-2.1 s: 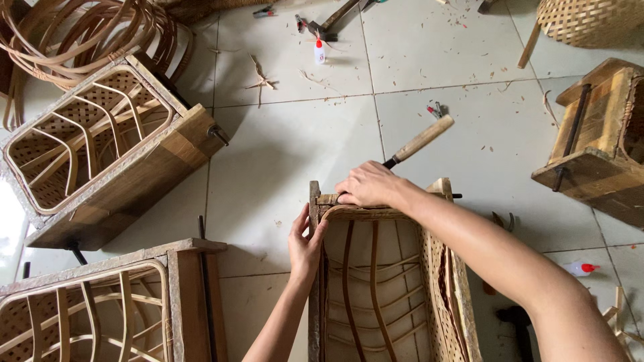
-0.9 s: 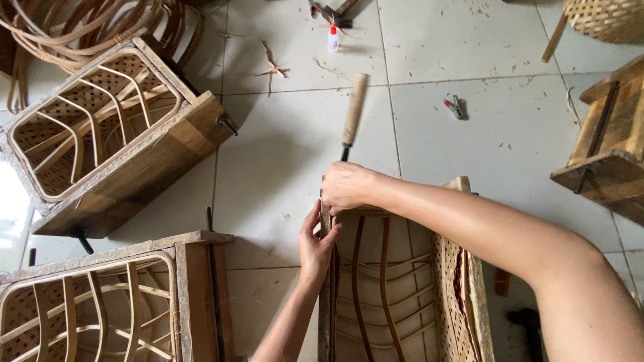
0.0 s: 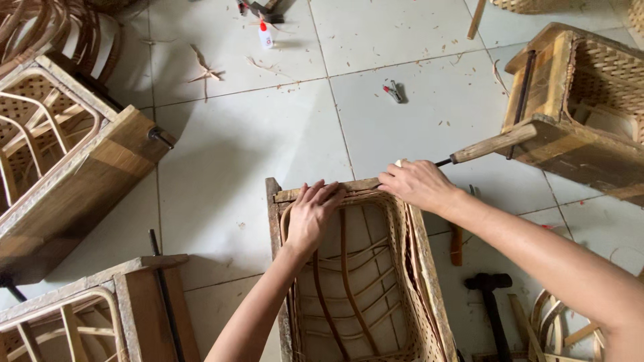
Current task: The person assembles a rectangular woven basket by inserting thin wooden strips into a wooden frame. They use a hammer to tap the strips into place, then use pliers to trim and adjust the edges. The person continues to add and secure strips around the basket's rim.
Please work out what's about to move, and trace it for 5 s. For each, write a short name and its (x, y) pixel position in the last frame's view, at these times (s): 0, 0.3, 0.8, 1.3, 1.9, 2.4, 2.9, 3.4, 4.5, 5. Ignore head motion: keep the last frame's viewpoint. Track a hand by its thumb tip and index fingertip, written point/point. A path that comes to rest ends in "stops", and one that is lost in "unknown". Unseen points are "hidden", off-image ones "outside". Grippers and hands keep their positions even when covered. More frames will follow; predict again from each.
knife with long wooden handle: (450, 160) (432, 154) (469, 215) (487, 252) (483, 261) (500, 242) (531, 302) outside outside outside
left hand: (325, 205)/(343, 187) (326, 201)/(342, 190) (328, 201)/(345, 190) (330, 200)/(349, 188) (328, 198)/(351, 188) (331, 201)/(349, 188) (363, 283)/(372, 261) outside outside outside
right hand: (381, 186)/(391, 179) (374, 189)/(384, 184) (425, 198)/(431, 203) (428, 201)/(434, 214) (428, 204)/(431, 214) (429, 205)/(433, 218) (438, 237)/(432, 251) outside outside outside

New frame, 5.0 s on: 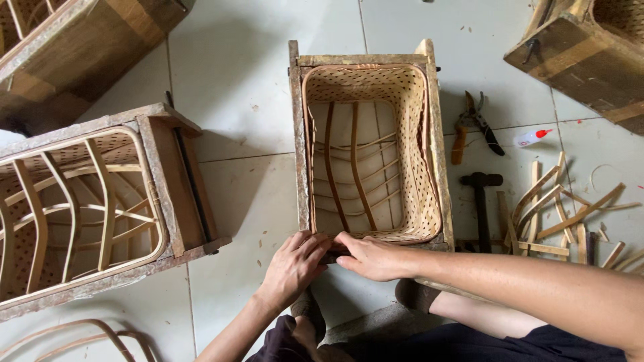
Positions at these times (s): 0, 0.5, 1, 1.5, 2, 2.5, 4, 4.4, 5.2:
knife with long wooden handle: (415, 278) (412, 282) (374, 177) (296, 168) (318, 127) (311, 133) (318, 146) (324, 139) (281, 159)
left hand: (322, 271)/(328, 241) (323, 262)/(329, 235) (324, 230)/(293, 198) (320, 231)/(306, 215) (320, 211)/(293, 185) (319, 210)/(290, 186) (314, 223)/(313, 198) (313, 224)/(314, 199) (315, 215)/(301, 201)
right hand: (337, 259)/(333, 238) (345, 271)/(339, 244) (338, 210)/(334, 204) (311, 210)/(311, 201) (314, 170)/(319, 160) (319, 174)/(323, 169) (312, 180)/(313, 162) (312, 176)/(318, 167) (306, 176)/(306, 175)

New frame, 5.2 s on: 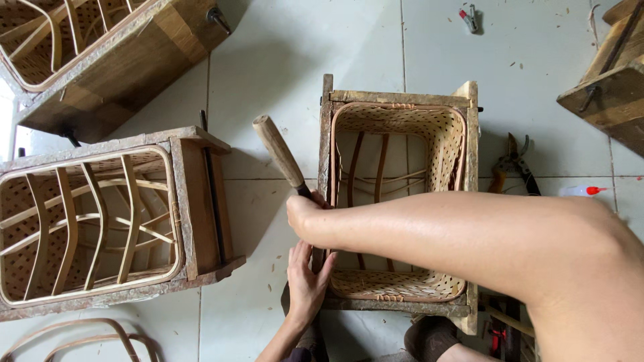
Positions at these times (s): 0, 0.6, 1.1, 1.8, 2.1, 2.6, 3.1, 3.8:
knife with long wooden handle: (303, 190) (319, 188) (291, 201) (325, 159) (361, 117) (305, 143) (350, 110) (482, 280)
left hand: (331, 256)/(319, 240) (331, 250)/(317, 232) (332, 253)/(319, 237) (330, 247)/(309, 220) (338, 236)/(309, 198) (331, 220)/(315, 197) (330, 217)/(312, 193) (333, 213)/(306, 178)
right hand: (327, 211)/(327, 209) (330, 221)/(336, 211) (327, 229)/(326, 215) (333, 201)/(344, 195) (337, 162)/(346, 159) (328, 179)/(325, 171) (341, 155)/(348, 157) (470, 233)/(472, 240)

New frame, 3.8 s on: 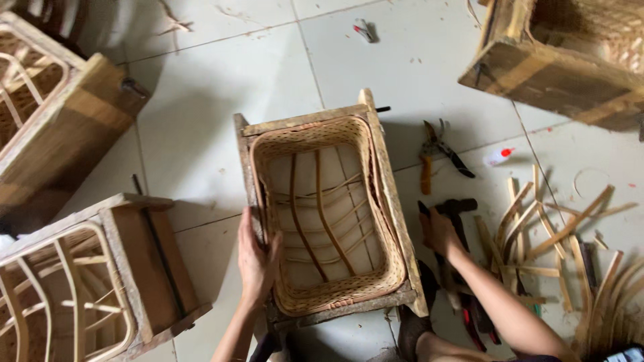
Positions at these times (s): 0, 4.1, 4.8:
long thin bamboo strip: hidden outside (291, 178)
left hand: (277, 234)/(242, 208) outside (256, 270)/(273, 246)
right hand: (419, 216)/(424, 221) (350, 184)/(352, 167) outside/(314, 8)

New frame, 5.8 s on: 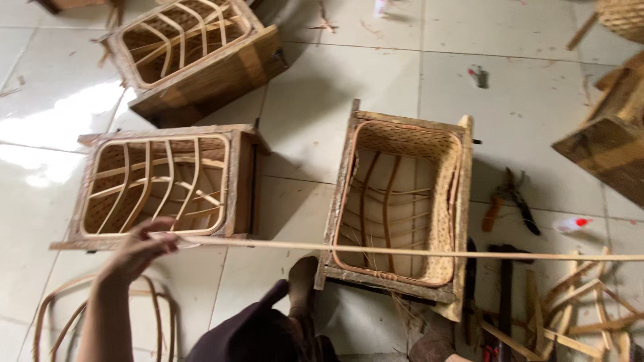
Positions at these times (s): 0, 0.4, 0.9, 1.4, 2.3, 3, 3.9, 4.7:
long thin bamboo strip: (433, 252) (401, 331) (471, 353) (470, 353) outside (387, 286) stops
left hand: (178, 230)/(183, 221) (206, 78)/(212, 52) (403, 194)/(408, 196) (419, 212)/(418, 217) (335, 219)/(342, 176) (379, 167)/(388, 136) (368, 169)/(377, 139) (370, 168)/(377, 140)
right hand: (621, 118)/outside (641, 176)/outside (476, 219)/(436, 199) (484, 229)/(429, 206) (471, 254)/(474, 246) (447, 163)/(457, 140) (434, 167)/(443, 132) (438, 166)/(447, 138)

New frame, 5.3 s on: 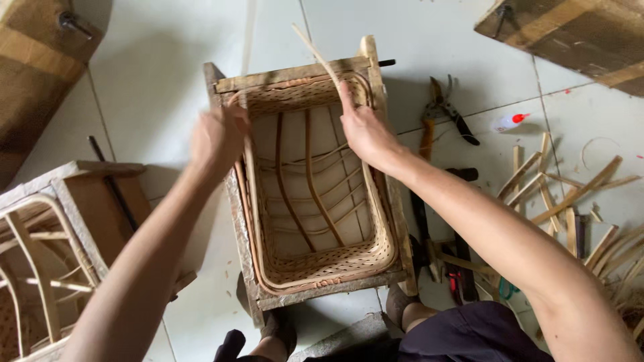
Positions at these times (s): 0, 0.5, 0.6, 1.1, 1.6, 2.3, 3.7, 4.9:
long thin bamboo strip: (330, 279) (331, 282) (331, 282) (330, 282) (331, 280) (331, 280) (325, 283) (341, 189)
left hand: (238, 116)/(237, 114) (272, 56)/(277, 60) (266, 71)/(267, 80) (288, 104)/(299, 100) (294, 99)/(307, 94) (300, 97)/(299, 84) (296, 92)/(294, 82) (273, 105)/(274, 99)
right hand: (344, 118)/(343, 73) (337, 111)/(332, 73) (339, 122)/(329, 78) (347, 119)/(342, 66) (344, 91)/(382, 33) (350, 93)/(381, 43) (381, 234)/(382, 232) (582, 205)/(586, 204)

